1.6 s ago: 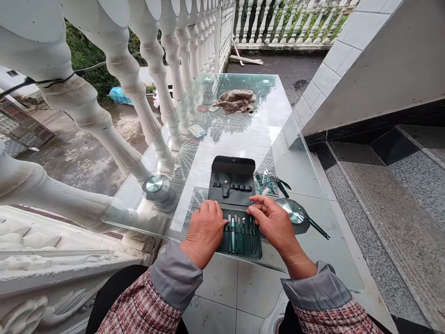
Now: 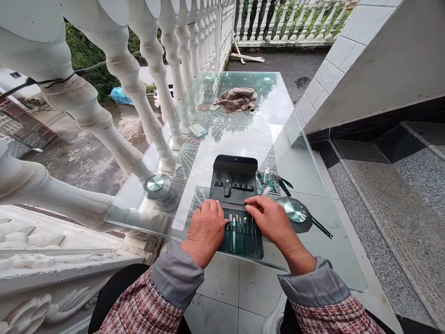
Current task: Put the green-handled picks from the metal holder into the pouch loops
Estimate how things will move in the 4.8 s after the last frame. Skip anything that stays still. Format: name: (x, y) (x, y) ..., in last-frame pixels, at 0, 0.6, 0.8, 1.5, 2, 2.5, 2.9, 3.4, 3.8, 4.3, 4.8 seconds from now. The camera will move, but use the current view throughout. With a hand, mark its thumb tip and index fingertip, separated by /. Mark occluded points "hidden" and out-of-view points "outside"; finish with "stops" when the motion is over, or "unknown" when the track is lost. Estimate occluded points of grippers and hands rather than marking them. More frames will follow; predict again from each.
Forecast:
green-handled metal pick: (252, 225) (252, 229) (253, 230) (252, 233) (251, 235) (252, 234) (252, 234) (252, 234) (252, 234) hidden hidden
green-handled metal pick: (318, 225) (318, 225) (318, 225) (318, 225) (318, 225) (318, 225) (317, 217) (328, 217) (270, 219) (225, 216) (226, 215)
left hand: (225, 219)/(217, 203) (225, 220)/(217, 202) (225, 220)/(217, 203) (225, 220)/(217, 203) (224, 219)/(217, 203) (223, 217)/(217, 202) (223, 217)/(217, 202) (224, 218)/(219, 201) (209, 218)/(209, 209) (203, 222)/(203, 213) (201, 222)/(204, 215)
right hand: (249, 205)/(245, 205) (255, 208)/(248, 209) (258, 210)/(247, 210) (255, 215)/(247, 220) (255, 215)/(246, 213) (318, 213)/(316, 217) (313, 216)/(311, 222) (323, 206)/(321, 197) (271, 205)/(270, 206) (231, 201)/(233, 204) (229, 203)/(231, 198)

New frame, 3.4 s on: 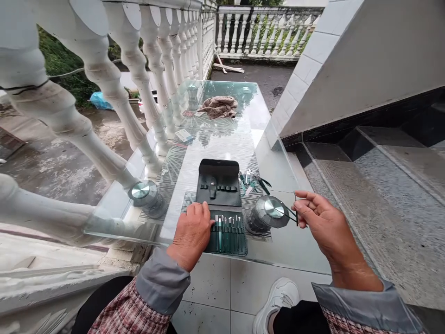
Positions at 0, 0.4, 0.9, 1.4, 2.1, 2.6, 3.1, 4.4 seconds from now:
dark green manicure pouch: (220, 207) (220, 207) (220, 207) (220, 207) (220, 207) (222, 213) (224, 216) (225, 218)
green-handled metal pick: (296, 211) (247, 217) (208, 218) (210, 217) (209, 216) (207, 219) (209, 221) (211, 224)
left hand: (210, 220)/(205, 204) (195, 222)/(196, 213) (189, 226)/(190, 217) (187, 226)/(191, 219) (187, 227)/(191, 219) (187, 227)/(191, 222) (199, 231)/(193, 229) (206, 236)/(203, 244)
right hand: (294, 202)/(293, 194) (250, 204)/(250, 206) (215, 203)/(218, 206) (214, 205)/(216, 201) (212, 205)/(213, 201) (210, 208)/(211, 203) (211, 211)/(213, 207) (213, 212)/(218, 211)

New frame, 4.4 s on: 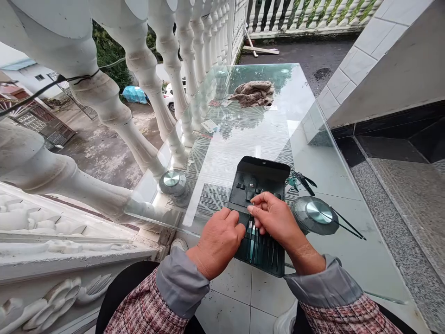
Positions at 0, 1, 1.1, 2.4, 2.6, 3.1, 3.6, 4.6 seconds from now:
green-handled metal pick: (250, 219) (251, 221) (252, 221) (247, 225) (247, 227) (247, 232) (247, 234) (246, 236)
right hand: (248, 207)/(253, 205) (252, 206)/(256, 204) (252, 205)/(256, 204) (245, 205)/(245, 210) (244, 208)/(246, 216) (248, 213)/(246, 221) (252, 210)/(248, 217) (249, 214)/(247, 222)

